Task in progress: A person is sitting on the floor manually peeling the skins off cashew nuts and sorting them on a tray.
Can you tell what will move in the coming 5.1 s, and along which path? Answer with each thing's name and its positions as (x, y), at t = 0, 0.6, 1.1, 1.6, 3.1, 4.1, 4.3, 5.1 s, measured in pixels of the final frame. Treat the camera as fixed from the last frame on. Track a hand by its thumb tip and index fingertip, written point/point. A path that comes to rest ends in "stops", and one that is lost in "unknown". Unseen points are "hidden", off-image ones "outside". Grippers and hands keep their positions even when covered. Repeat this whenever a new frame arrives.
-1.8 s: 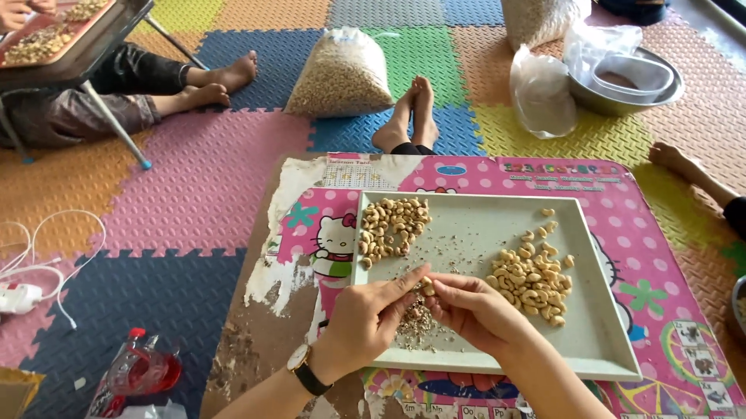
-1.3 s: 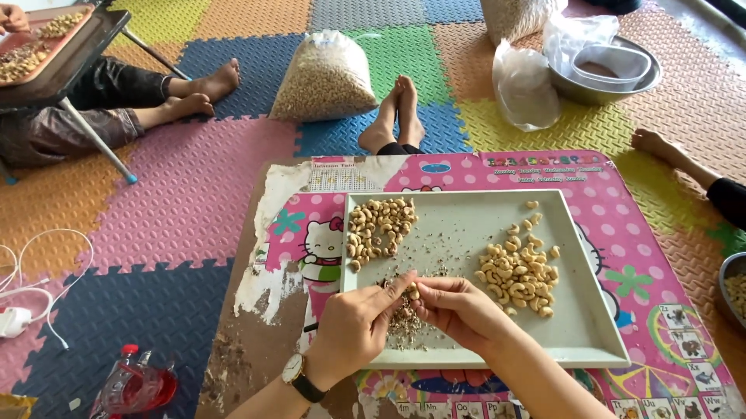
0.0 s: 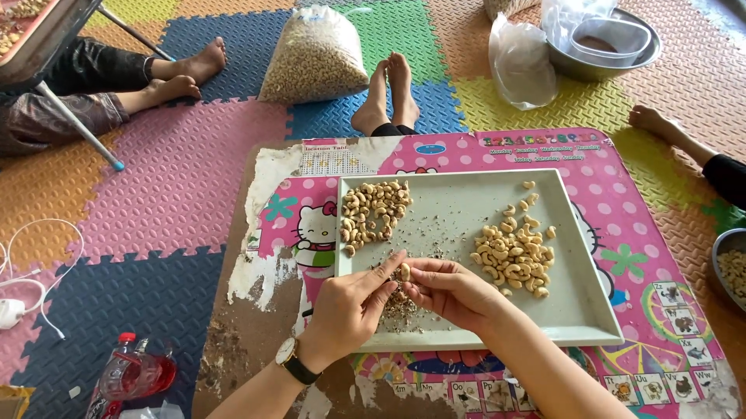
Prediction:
small dark peeling knife: (364, 300) (348, 288) (335, 279) (323, 272) (348, 295) (350, 297) (350, 298) (360, 294)
left hand: (390, 287)/(403, 250) (389, 287)/(402, 253) (364, 265)/(369, 237) (344, 252)/(357, 226) (381, 282)/(391, 239) (380, 291)/(397, 248) (380, 289)/(396, 246) (389, 291)/(400, 248)
right hand: (419, 273)/(404, 266) (408, 293)/(403, 263) (514, 253)/(513, 241) (381, 207)/(377, 212) (412, 262)/(396, 252) (406, 286)/(402, 260) stops

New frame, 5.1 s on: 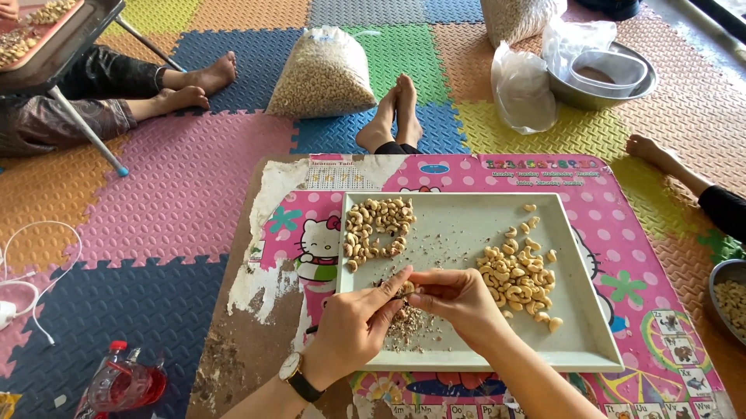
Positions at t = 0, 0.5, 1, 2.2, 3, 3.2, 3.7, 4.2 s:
small dark peeling knife: (368, 310) (356, 309) (351, 306) (368, 317) (359, 310) (362, 310) (366, 310) (344, 290)
left hand: (397, 307)/(410, 265) (387, 299)/(405, 268) (383, 301)/(404, 266) (390, 307)/(410, 273) (386, 296)/(397, 264) (389, 297)/(399, 264) (392, 299)/(402, 261) (373, 279)/(375, 245)
right hand: (415, 305)/(411, 277) (413, 305)/(410, 283) (415, 302)/(409, 281) (421, 297)/(419, 276) (427, 288)/(416, 271) (423, 294)/(415, 272) (418, 300)/(414, 273) (516, 275)/(517, 260)

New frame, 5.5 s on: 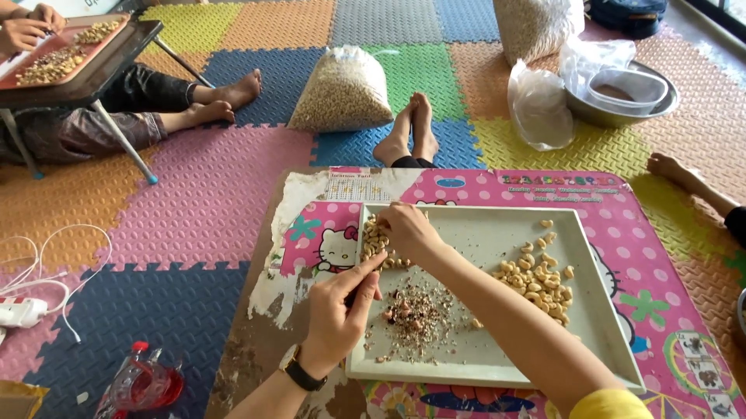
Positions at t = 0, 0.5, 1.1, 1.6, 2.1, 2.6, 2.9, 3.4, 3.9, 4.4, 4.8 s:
small dark peeling knife: (351, 297) (373, 310) (402, 328) (396, 324) (398, 322) (391, 317) (396, 323) (393, 319) (397, 318) (395, 318) (401, 322)
cashew nut: hidden (441, 279) (447, 298) stops
left hand: (377, 281)/(384, 254) (404, 298)/(413, 263) (432, 317)/(450, 277) (428, 315)/(448, 278) (423, 316)/(446, 276) (417, 314)/(447, 279) (426, 314)/(450, 281) (419, 315)/(448, 280) (422, 314)/(452, 283) (416, 312)/(447, 283) (429, 317)/(452, 286)
right hand: (389, 231)/(385, 232) (450, 281)/(436, 270) (456, 300)/(440, 290) (454, 299)/(439, 292) (454, 298)/(436, 286) (453, 300)/(437, 292) stops

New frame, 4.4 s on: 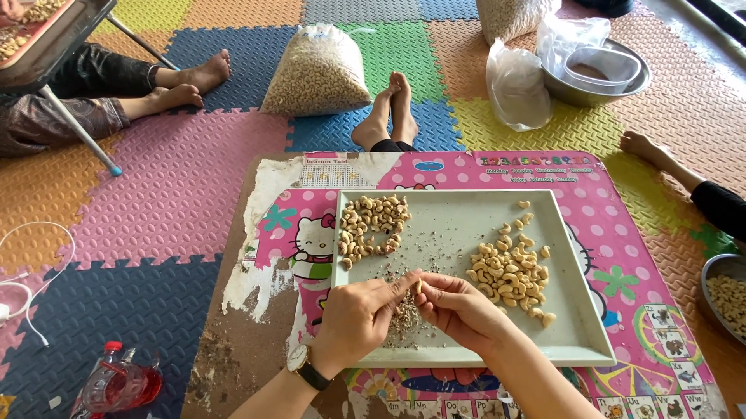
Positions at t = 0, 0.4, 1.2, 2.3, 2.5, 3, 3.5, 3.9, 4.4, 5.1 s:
small dark peeling knife: (368, 306) (373, 310) (369, 308) (372, 308) (371, 310) (371, 313) (369, 306) (380, 301) (371, 299) (378, 293)
cashew nut: (417, 286) (422, 286) (421, 290) (421, 287) (423, 284) (424, 290) (424, 292) (419, 289) (407, 292) (410, 300)
left hand: (390, 299)/(420, 269) (402, 304)/(424, 273) (395, 309)/(424, 271) (391, 299)/(420, 269) (396, 294)/(410, 267) (404, 303)/(422, 268) (395, 301)/(423, 272) (401, 297)/(401, 293) (388, 296)/(388, 297) (392, 295)/(387, 298)
right hand: (430, 289)/(416, 277) (432, 289)/(417, 278) (433, 288)/(423, 280) (431, 289)/(420, 280) (434, 284)/(423, 277) (433, 289)/(421, 285) (433, 290)/(423, 285) (429, 289)/(420, 280) (418, 291)/(412, 288) (410, 310)/(408, 302)

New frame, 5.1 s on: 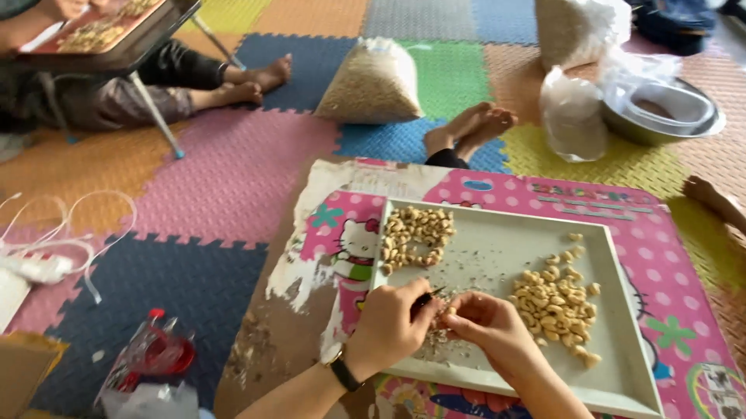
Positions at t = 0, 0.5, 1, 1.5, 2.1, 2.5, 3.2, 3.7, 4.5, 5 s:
small dark peeling knife: (422, 300) (425, 310) (416, 297) (405, 302) (402, 296) (400, 295) (398, 287) (396, 286) (409, 314) (403, 309)
left hand: (437, 305)/(430, 307) (445, 317)/(432, 321) (448, 313)/(434, 312) (433, 313)/(422, 319) (433, 304)/(427, 309) (423, 294)/(414, 307) (420, 286)/(418, 273) (413, 282)/(414, 280) (436, 313)/(462, 278) (429, 311)/(461, 279)
right hand: (449, 322)/(447, 315) (446, 333)/(448, 324) (455, 329)/(453, 308) (444, 325)/(440, 312) (466, 314)/(464, 301) (538, 303)/(534, 278) (415, 249)/(418, 256) (428, 266)/(422, 250) (466, 296)/(456, 291) (468, 296)/(455, 291)

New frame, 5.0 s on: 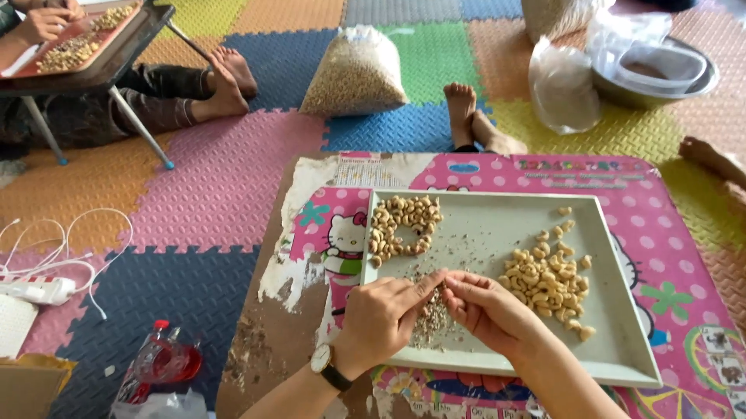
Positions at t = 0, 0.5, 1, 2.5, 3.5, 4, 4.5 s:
left hand: (415, 300)/(443, 266) (412, 298)/(443, 272) (421, 305)/(447, 275) (414, 300)/(443, 276) (425, 298)/(444, 276) (427, 290)/(446, 278) (427, 286)/(443, 275)

